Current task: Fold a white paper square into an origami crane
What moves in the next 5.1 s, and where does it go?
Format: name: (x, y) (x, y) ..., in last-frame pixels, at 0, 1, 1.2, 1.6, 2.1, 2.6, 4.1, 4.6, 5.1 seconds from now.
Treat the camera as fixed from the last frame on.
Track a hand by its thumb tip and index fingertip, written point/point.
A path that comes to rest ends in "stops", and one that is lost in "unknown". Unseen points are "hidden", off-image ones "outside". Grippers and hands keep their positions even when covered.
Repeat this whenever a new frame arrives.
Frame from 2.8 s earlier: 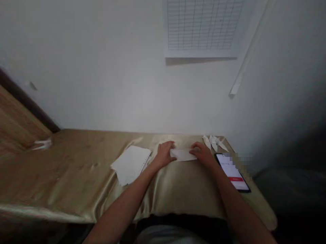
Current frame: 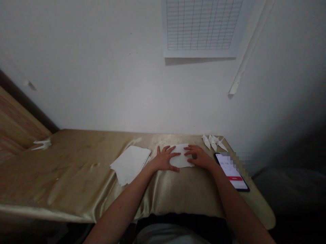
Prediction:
left hand: (179, 173)/(181, 155) (176, 156)/(176, 152) (175, 155)/(177, 145) (175, 157)/(176, 156) (175, 156)/(176, 155) unknown
right hand: (189, 161)/(185, 156) (189, 155)/(188, 154) (189, 153)/(190, 153) (189, 152)/(190, 150) (188, 156)/(191, 154) (189, 155)/(191, 154) stops

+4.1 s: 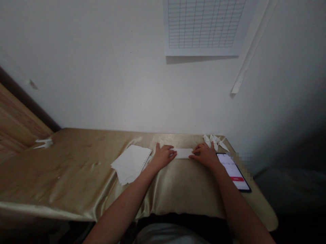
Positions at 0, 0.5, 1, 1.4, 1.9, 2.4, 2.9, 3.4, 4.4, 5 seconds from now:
left hand: (176, 154)/(176, 154) (176, 155)/(177, 154) (178, 157)/(178, 153) (181, 159)/(178, 153) (179, 159)/(178, 152) (172, 159)/(174, 152) (169, 160)/(174, 152) (169, 160)/(173, 152) (181, 160)/(175, 150) (174, 160)/(174, 150)
right hand: (190, 155)/(192, 155) (192, 153)/(193, 154) (191, 155)/(193, 153) (185, 156)/(192, 152) (185, 158)/(191, 150) (189, 159)/(191, 150) (195, 160)/(192, 149) (197, 160)/(192, 150) (184, 159)/(187, 149) (190, 160)/(189, 149)

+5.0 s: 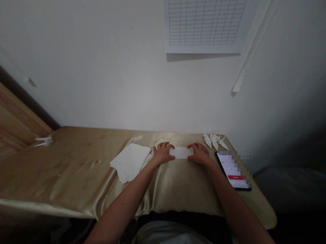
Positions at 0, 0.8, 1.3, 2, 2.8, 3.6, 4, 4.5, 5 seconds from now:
left hand: (173, 159)/(173, 149) (166, 158)/(171, 149) (177, 158)/(173, 149) (179, 159)/(173, 148) (167, 159)/(170, 149) (176, 161)/(177, 151) (174, 159)/(177, 152) (175, 156)/(175, 154) (177, 162)/(177, 154)
right hand: (190, 158)/(189, 148) (196, 158)/(190, 149) (187, 158)/(190, 149) (186, 158)/(189, 148) (197, 158)/(192, 148) (191, 160)/(190, 149) (190, 160)/(187, 152) (190, 154)/(188, 154) unknown

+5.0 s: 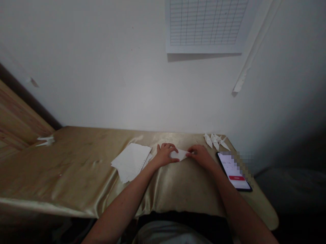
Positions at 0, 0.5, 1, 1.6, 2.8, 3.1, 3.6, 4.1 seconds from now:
left hand: (178, 162)/(178, 154) (180, 164)/(179, 155) (181, 165)/(181, 155) (184, 163)/(180, 155) (184, 163)/(184, 155) (185, 161)/(184, 155) (185, 159)/(183, 154) (185, 163)/(184, 155)

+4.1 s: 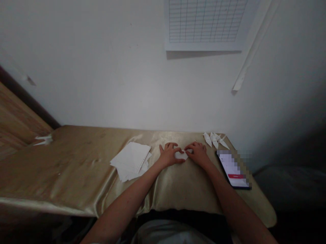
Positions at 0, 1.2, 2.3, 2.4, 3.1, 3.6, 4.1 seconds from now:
right hand: (187, 152)/(185, 151) (190, 153)/(191, 147) (196, 150)/(190, 144) (197, 149)/(190, 144) (195, 149)/(190, 145) (192, 154)/(189, 147) (186, 160)/(187, 147)

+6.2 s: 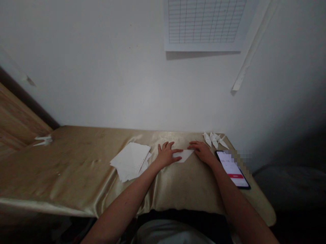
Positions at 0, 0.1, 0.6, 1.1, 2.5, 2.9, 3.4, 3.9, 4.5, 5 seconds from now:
right hand: (197, 151)/(188, 148) (197, 149)/(189, 148) (195, 151)/(189, 148) (187, 158)/(188, 148) (197, 148)/(191, 145) (197, 149)/(191, 146) (191, 148)/(189, 148) stops

